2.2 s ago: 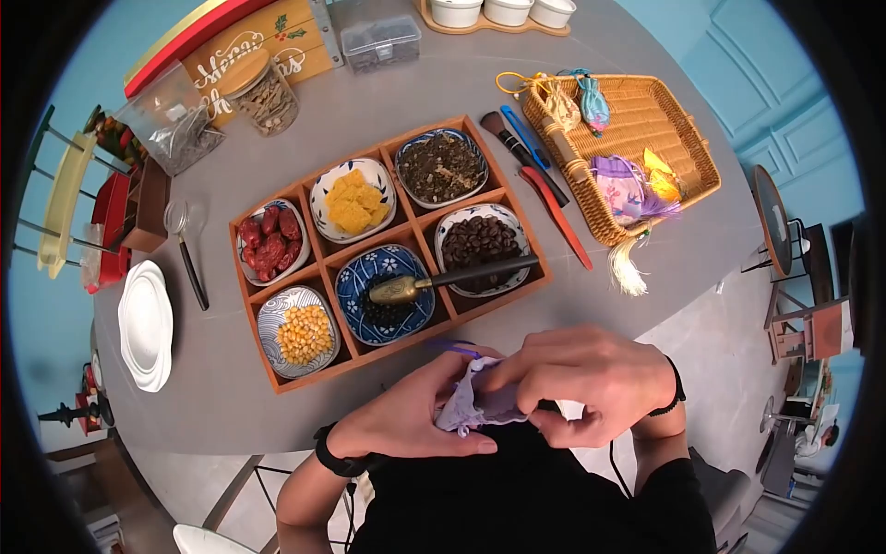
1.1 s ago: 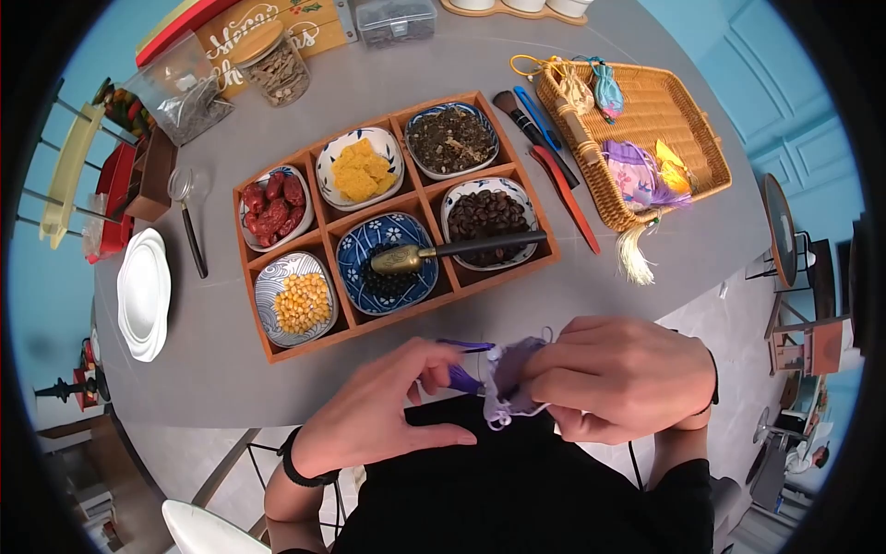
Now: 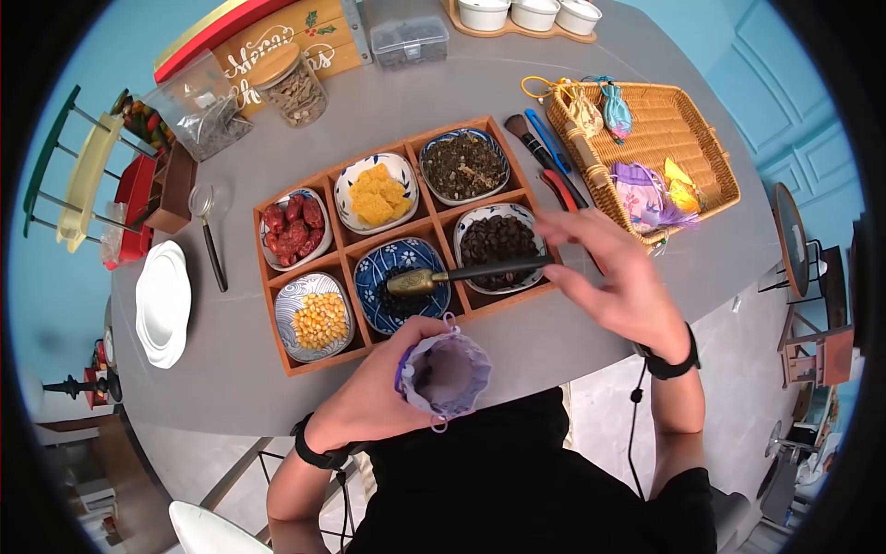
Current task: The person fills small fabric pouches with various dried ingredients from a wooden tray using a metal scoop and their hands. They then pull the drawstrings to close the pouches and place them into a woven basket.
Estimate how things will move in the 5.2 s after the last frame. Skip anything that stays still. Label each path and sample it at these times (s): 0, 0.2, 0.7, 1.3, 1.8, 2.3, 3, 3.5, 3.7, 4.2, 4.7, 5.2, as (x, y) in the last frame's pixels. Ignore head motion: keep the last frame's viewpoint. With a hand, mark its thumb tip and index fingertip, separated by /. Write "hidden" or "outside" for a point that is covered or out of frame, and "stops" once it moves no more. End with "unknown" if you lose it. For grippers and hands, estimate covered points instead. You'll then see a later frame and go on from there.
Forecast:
lavender drawstring pouch: (446, 375) (437, 362) (438, 343) (499, 350) (507, 340) (460, 307) (481, 331) (511, 335) (509, 329) (456, 291) (456, 282) (490, 344)
brass scoop with black handle: (461, 273) (464, 272) (543, 215) (574, 228) (562, 244) (591, 230) (595, 217) (565, 246) (565, 241) (596, 216) (611, 225) (565, 215)
left hand: (460, 422)/(450, 341) (455, 415)/(441, 328) (453, 378)/(437, 300) (475, 367)/(483, 316) (487, 363)/(490, 308) (467, 342)/(448, 283) (478, 361)/(469, 296) (496, 362)/(489, 308) (491, 359)/(493, 297) (473, 330)/(445, 268) (483, 327)/(460, 263) (474, 369)/(476, 307)
right hand: (552, 277)/(542, 235) (531, 273)/(525, 247) (594, 265)/(589, 238) (601, 256)/(602, 234) (606, 221)/(586, 230) (659, 206)/(635, 213) (659, 224)/(643, 213) (603, 218)/(589, 229) (608, 210)/(589, 226) (669, 184)/(642, 194) (720, 235)/(688, 212) (603, 218)/(588, 207)

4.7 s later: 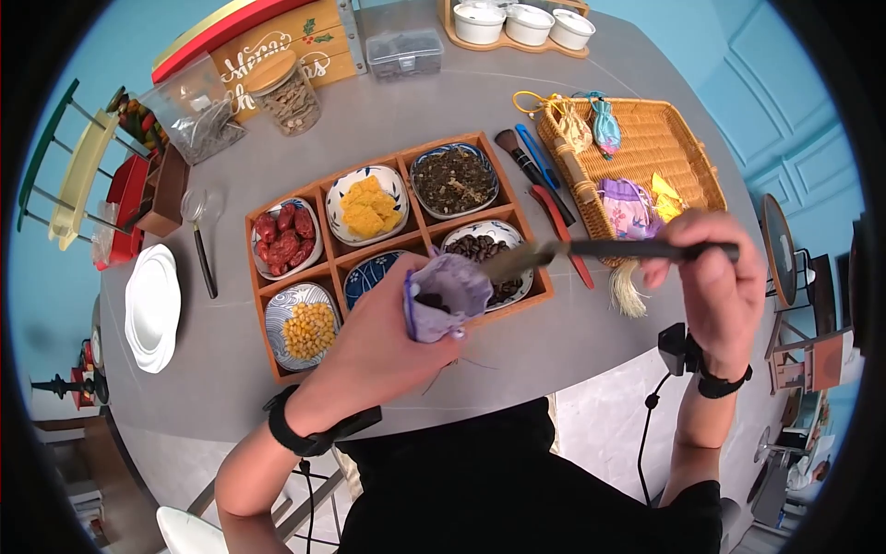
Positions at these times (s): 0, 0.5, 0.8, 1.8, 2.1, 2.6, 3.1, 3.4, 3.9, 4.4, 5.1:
lavender drawstring pouch: (444, 296) (477, 356) (484, 354) (450, 310) (456, 333) (482, 350) (469, 345) (448, 309) (453, 307) (477, 339) (444, 311)
brass scoop with black handle: (595, 248) (554, 230) (544, 247) (549, 268) (572, 220) (553, 255) (557, 247) (583, 222) (586, 231) (550, 249) (588, 234)
left hand: (470, 340)/(449, 278) (461, 380)/(464, 320) (466, 374)/(466, 318) (467, 350)/(438, 283) (454, 368)/(449, 304) (464, 370)/(464, 316) (456, 375)/(461, 306) (460, 348)/(442, 291) (463, 352)/(457, 293) (462, 366)/(466, 312) (457, 353)/(439, 295)
right hand: (702, 255)/(671, 233) (589, 236)/(574, 224) (582, 232)/(565, 236) (626, 241)/(604, 244) (631, 224)/(615, 215) (588, 230)/(575, 240) (603, 220)/(586, 235) (652, 188)/(626, 199) (666, 221)/(640, 213) (587, 228)/(569, 233) (667, 197)/(637, 210)

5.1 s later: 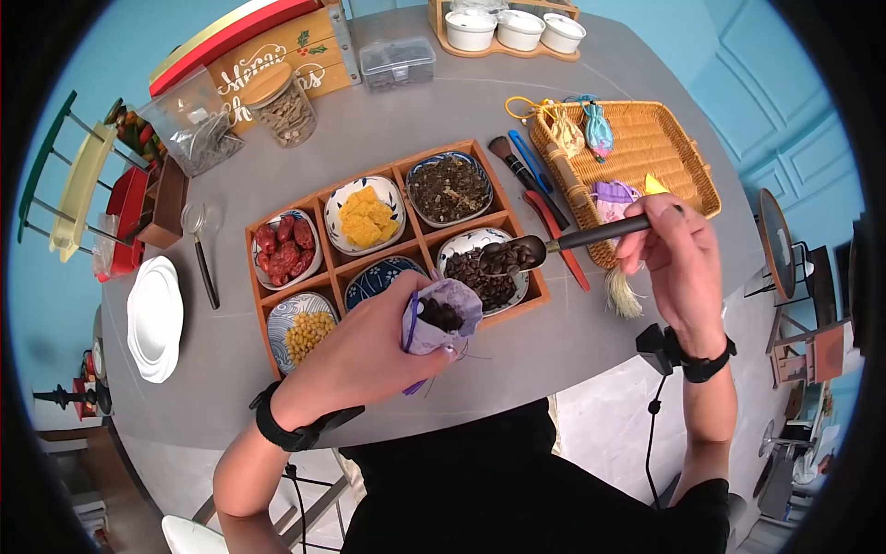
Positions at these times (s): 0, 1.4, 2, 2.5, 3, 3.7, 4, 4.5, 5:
lavender drawstring pouch: (442, 317) (301, 291) (427, 269) (436, 292) (425, 314) (504, 274) (571, 241) (701, 135) (627, 132)
brass scoop with black handle: (579, 238) (452, 292) (465, 288) stops
left hand: (455, 357)/(437, 302) (313, 346)/(312, 265) (341, 314)/(297, 236) (386, 319)/(384, 317) (367, 295)/(393, 259) (556, 159)/(547, 210) (539, 124)/(536, 131) (224, 307)/(215, 308) (257, 328)/(242, 316)
right hand: (656, 198)/(628, 213) (467, 317)/(449, 267) (457, 283)/(484, 269) (497, 284)/(474, 267) (516, 232)/(474, 193) (511, 286)/(508, 250) (612, 183)/(597, 169) (712, 111)/(699, 115) (636, 108)/(634, 101)

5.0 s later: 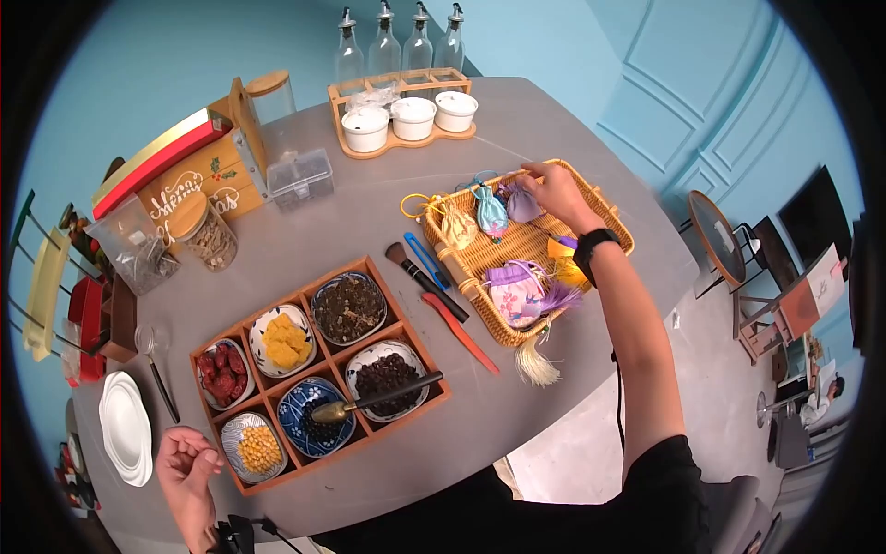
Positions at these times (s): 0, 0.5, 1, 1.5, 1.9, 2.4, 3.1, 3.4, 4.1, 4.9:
pink floral pouch with purple top: (516, 291) (517, 298) (544, 254) (462, 322) (291, 449) (305, 476) (306, 467) (319, 477) (306, 440) (316, 452)
left hand: (210, 446)/(197, 436) (234, 456)/(251, 480) (243, 465)/(249, 462) (261, 492)/(256, 459) (319, 504)/(330, 424) (322, 523)/(329, 465) (329, 499)/(307, 443) (341, 513)/(324, 446) (334, 480)/(313, 423) (346, 490)/(325, 430)
right hand: (525, 178)/(524, 170) (523, 286)/(522, 270) (574, 245)/(579, 247) (520, 329)/(529, 311) (321, 457)/(311, 444) (346, 478)/(330, 462) (350, 478)/(321, 450) (323, 456)/(314, 441) (323, 459)/(315, 431) (327, 436)/(317, 416)

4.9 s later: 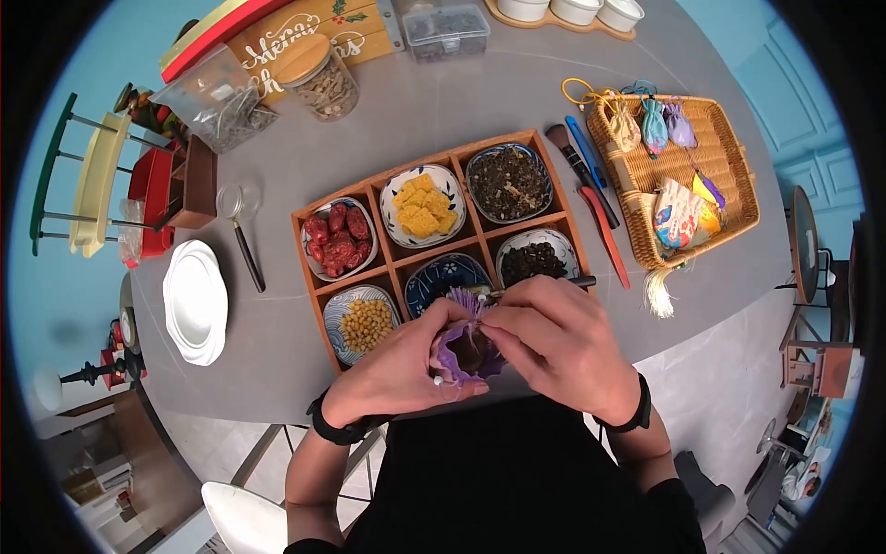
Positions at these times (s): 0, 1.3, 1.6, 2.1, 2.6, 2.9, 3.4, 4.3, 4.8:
brass scoop with black handle: (498, 294) (498, 294) (498, 294) (522, 291) (555, 272) (605, 204) (585, 193) (580, 178) (580, 178)
pink floral pouch with purple top: (467, 352) (466, 328) (468, 333) (414, 308) (267, 396) (397, 302) (504, 285) (528, 258) (526, 246)
left hand: (484, 396)/(471, 323) (480, 367)/(466, 295) (472, 371)/(463, 304) (437, 341)/(412, 278) (331, 428)/(285, 352) (407, 338)/(395, 273) (474, 305)/(489, 262) (495, 279)/(501, 234) (501, 276)/(510, 221)
right hand: (493, 339)/(496, 319) (514, 354)/(508, 337) (523, 363)/(517, 347) (576, 299)/(573, 275) (607, 287)/(611, 269) (650, 238)/(650, 220) (613, 208)/(607, 191) (610, 180)/(603, 173) (622, 164)/(607, 171)

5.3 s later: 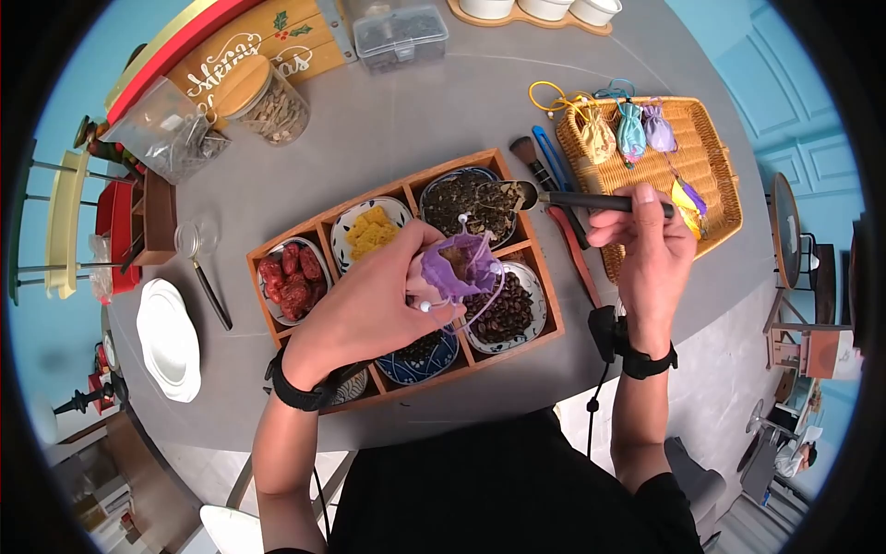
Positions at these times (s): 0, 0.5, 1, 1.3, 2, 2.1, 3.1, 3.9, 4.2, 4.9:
brass scoop with black handle: (570, 199) (558, 243) (593, 233) (548, 237) (549, 194) (549, 205) (555, 207) (556, 273) (599, 207) (552, 184)
pink floral pouch with purple top: (453, 271) (455, 255) (441, 283) (454, 305) (464, 298) (467, 297) (468, 281) (461, 279) (438, 266) (464, 308)
left hand: (459, 315)/(443, 253) (469, 302)/(447, 245) (452, 322)/(443, 257) (442, 335)/(447, 269) (446, 328)/(450, 275) (448, 326)/(449, 274) (469, 323)/(457, 243) (473, 317)/(468, 238) (440, 312)/(437, 223) (439, 337)/(447, 286)
right hand: (642, 189)/(616, 193) (624, 231)/(608, 224) (680, 267)/(663, 239) (588, 253)/(577, 235) (583, 218)/(575, 194) (580, 228)/(574, 203) (623, 194)/(594, 202) (617, 287)/(599, 264) (682, 220)/(654, 210) (592, 195)/(578, 180)

